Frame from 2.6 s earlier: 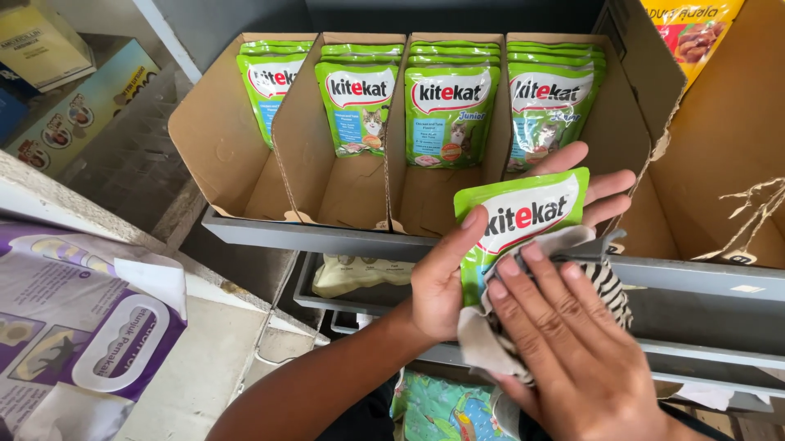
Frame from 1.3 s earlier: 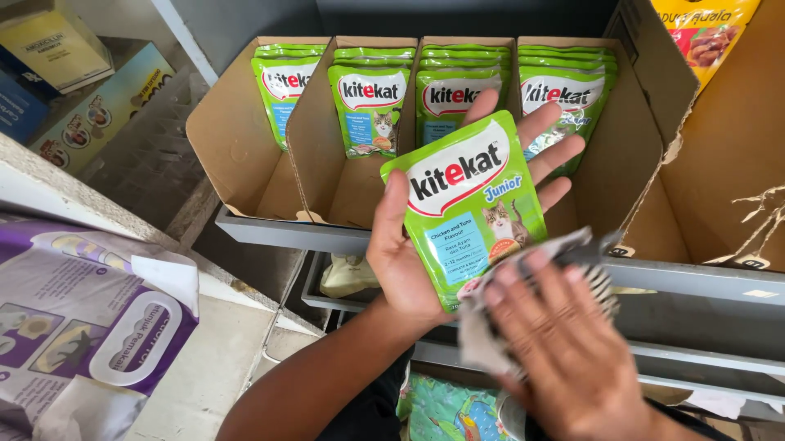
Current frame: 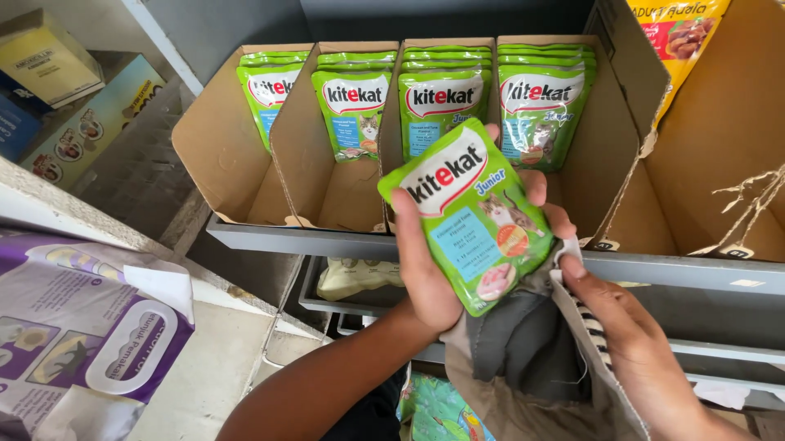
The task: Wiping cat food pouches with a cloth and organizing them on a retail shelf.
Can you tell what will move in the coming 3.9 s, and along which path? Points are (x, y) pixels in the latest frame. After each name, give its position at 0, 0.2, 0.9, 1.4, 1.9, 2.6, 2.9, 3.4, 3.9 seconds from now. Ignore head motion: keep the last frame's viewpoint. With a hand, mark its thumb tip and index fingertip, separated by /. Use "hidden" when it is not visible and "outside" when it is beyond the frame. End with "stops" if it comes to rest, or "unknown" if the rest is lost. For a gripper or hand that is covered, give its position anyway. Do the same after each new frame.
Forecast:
green Kitekat Junior cat food pouch: (466, 217) (439, 199) (446, 206) (448, 206) (444, 207) (448, 211) (450, 208) (453, 206) (423, 193)
grey and striped wiping cloth: (540, 349) (587, 323) (542, 297) (490, 330) (527, 298) (487, 343) (509, 312) (484, 339) (619, 303)
left hand: (395, 189)/(498, 128) (334, 173)/(478, 107) (365, 190)/(483, 86) (367, 188)/(481, 101) (369, 193)/(484, 97) (374, 192)/(492, 114) (395, 195)/(519, 119) (401, 194)/(512, 123) (349, 184)/(464, 82)
right hand: (591, 279)/(531, 286) (595, 195)/(524, 211) (512, 347)/(533, 266) (467, 377)/(478, 304) (498, 349)/(517, 271) (470, 379)/(473, 314) (485, 362)/(489, 287) (478, 379)/(470, 306) (637, 354)/(646, 251)

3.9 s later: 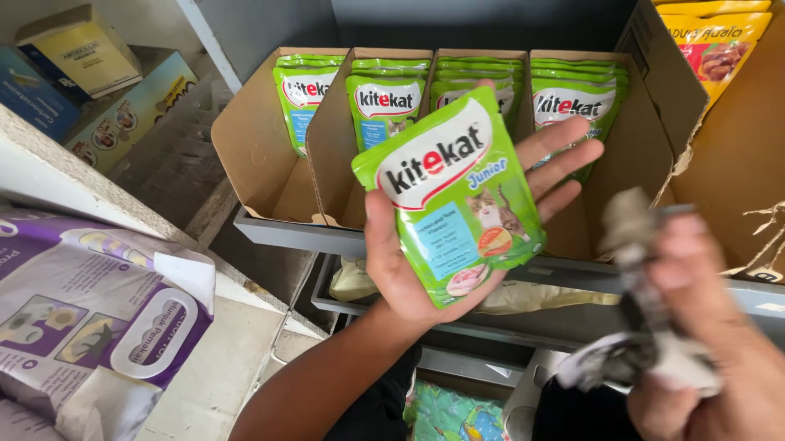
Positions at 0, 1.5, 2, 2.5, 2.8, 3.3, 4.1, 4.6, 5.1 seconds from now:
green Kitekat Junior cat food pouch: (450, 196) (479, 212) (554, 217) (532, 257) (533, 257) (609, 206) (511, 216) (532, 240) (530, 203)
grey and striped wiping cloth: (638, 312) (605, 340) (594, 274) (618, 259) (613, 252) (563, 276) (530, 280) (604, 253) (563, 264)
left hand: (382, 183)/(494, 92) (390, 180)/(499, 101) (534, 231)/(622, 189) (531, 240)/(606, 202) (520, 245)/(585, 213) (561, 272)/(586, 238) (489, 244)/(550, 203) (520, 243)/(587, 199) (500, 234)/(579, 176)
right hand: (654, 363)/(668, 262) (642, 321)/(623, 269) (528, 353)/(534, 274) (550, 326)/(567, 249) (555, 313)/(573, 236) (531, 346)/(527, 278) (494, 349)/(490, 268) (539, 311)/(560, 223) (513, 335)/(521, 248)

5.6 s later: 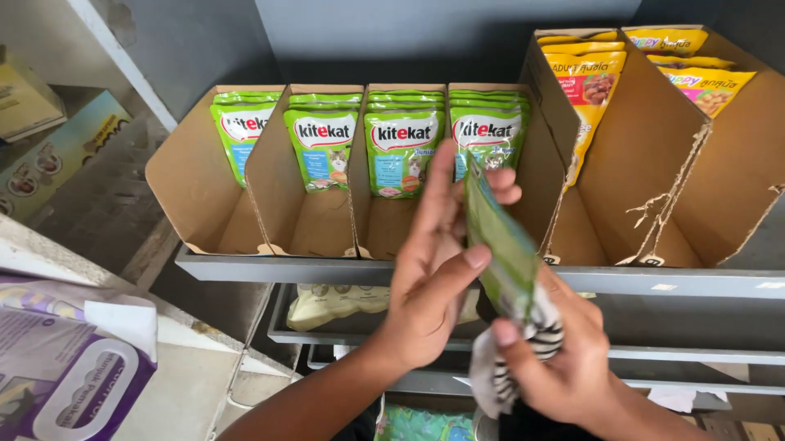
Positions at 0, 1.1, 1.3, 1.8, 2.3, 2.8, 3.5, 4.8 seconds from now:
green Kitekat Junior cat food pouch: (500, 245) (441, 242) (483, 220) (501, 222) (460, 286) (489, 226) (460, 257) (457, 230)
grey and striped wiping cloth: (518, 347) (510, 257) (495, 284) (504, 291) (545, 251) (506, 289) (527, 275) (502, 281)
left hand: (482, 259)/(468, 147) (411, 217)/(505, 169) (445, 228)/(509, 189) (448, 241)/(518, 240) (452, 246)/(529, 189) (442, 230)/(518, 215) (443, 250)/(532, 192) (394, 241)/(483, 213)
right hand: (502, 324)/(512, 268) (442, 333)/(452, 247) (443, 354)/(439, 278) (445, 363)/(437, 287) (483, 308)/(500, 233) (447, 359)/(441, 282) (472, 339)/(476, 265) (450, 349)/(440, 277)

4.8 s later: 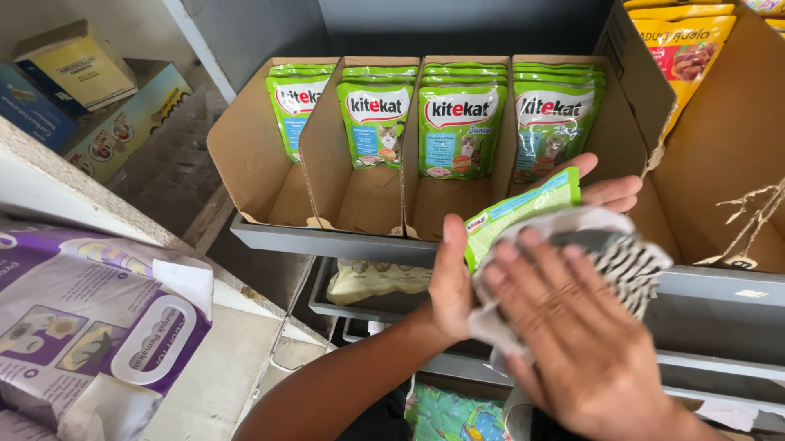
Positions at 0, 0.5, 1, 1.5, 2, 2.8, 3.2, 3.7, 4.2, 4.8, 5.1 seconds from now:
green Kitekat Junior cat food pouch: (521, 214) (496, 226) (502, 224) (522, 195) (501, 206) (493, 217) (464, 207) (474, 201) (452, 194) stops
grey and striped wiping cloth: (570, 272) (581, 262) (572, 278) (564, 260) (550, 269) (552, 292) (537, 284) (559, 340) (657, 231) (503, 310) (504, 314)
left hand: (452, 222)/(550, 197) (440, 207)/(558, 136) (433, 201)/(560, 143) (485, 184)/(558, 149) (460, 180)/(550, 136) (461, 212)/(544, 132) (407, 198)/(500, 109) (456, 223)/(466, 112) (392, 187)/(458, 99) (396, 200)/(482, 141) (397, 196)/(488, 144)
right hand: (504, 338)/(501, 263) (516, 321)/(518, 247) (514, 334)/(517, 261) (507, 334)/(492, 268) (500, 355)/(478, 282) (486, 368)/(485, 286) (478, 360)/(467, 286) (600, 280)/(572, 275) (624, 290)/(632, 215) (491, 346)/(500, 275) (491, 347)/(498, 273)

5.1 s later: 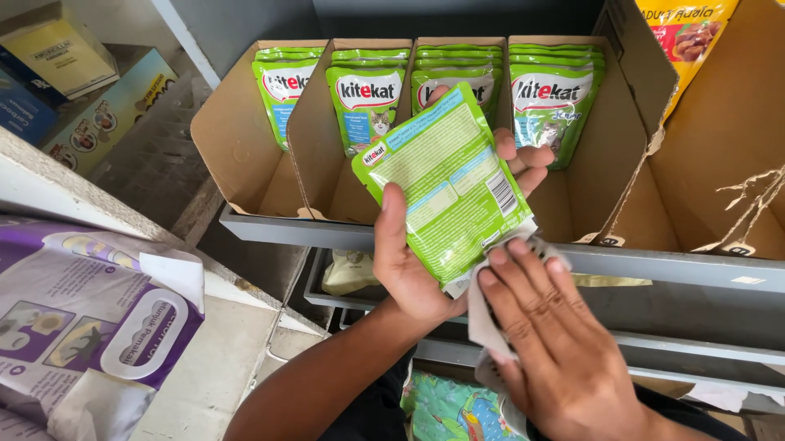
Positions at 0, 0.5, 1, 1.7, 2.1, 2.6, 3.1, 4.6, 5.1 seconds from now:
green Kitekat Junior cat food pouch: (446, 187) (443, 189) (452, 188) (447, 189) (481, 197) (510, 202) (601, 226) (470, 262) (455, 274)
grey and striped wiping cloth: (505, 309) (531, 295) (482, 319) (497, 309) (637, 255) (573, 234) (567, 350) (519, 300) (506, 318)
left hand: (392, 188)/(488, 130) (388, 183)/(483, 131) (408, 187)/(466, 103) (386, 178)/(457, 96) (395, 165)/(493, 106) (500, 246)/(565, 154) (509, 238)/(558, 135) (411, 271)/(416, 257) (437, 276)/(439, 258)
right hand: (492, 342)/(499, 267) (518, 313)/(522, 243) (477, 367)/(473, 298) (505, 335)/(498, 278) (618, 293)/(654, 246) (498, 313)/(507, 233) (558, 302)/(564, 277) (492, 293)/(500, 277) (472, 304)/(484, 304)

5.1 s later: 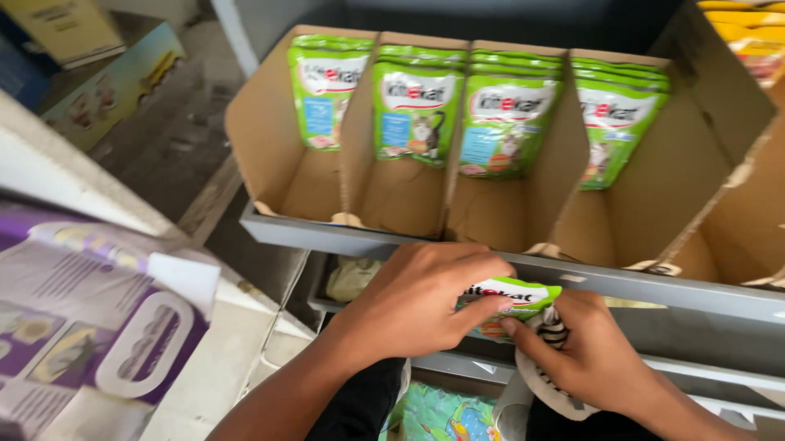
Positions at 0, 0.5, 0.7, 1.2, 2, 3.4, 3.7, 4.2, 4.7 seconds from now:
green Kitekat Junior cat food pouch: (505, 301) (546, 311) (539, 292) (696, 60) (603, 134) (583, 142) stops
grey and striped wiping cloth: (549, 349) (596, 355) (611, 361) (592, 376) (574, 376) (625, 328) (638, 324) (581, 285) hidden
left hand: (499, 306)/(502, 287) (553, 306)/(560, 288) (539, 283)/(542, 267) (717, 16)/(644, 19) (612, 111)/(604, 78) (591, 224)/(584, 225) (618, 238)/(604, 227) (738, 32)/(674, 45) outside
right hand: (513, 331)/(525, 332) (552, 342)/(546, 323) (584, 353)/(567, 313) (574, 378)/(557, 344) (574, 392)/(546, 350) (593, 310)/(621, 260) (596, 307)/(631, 253) (568, 286)/(593, 232) (570, 269)/(574, 240)

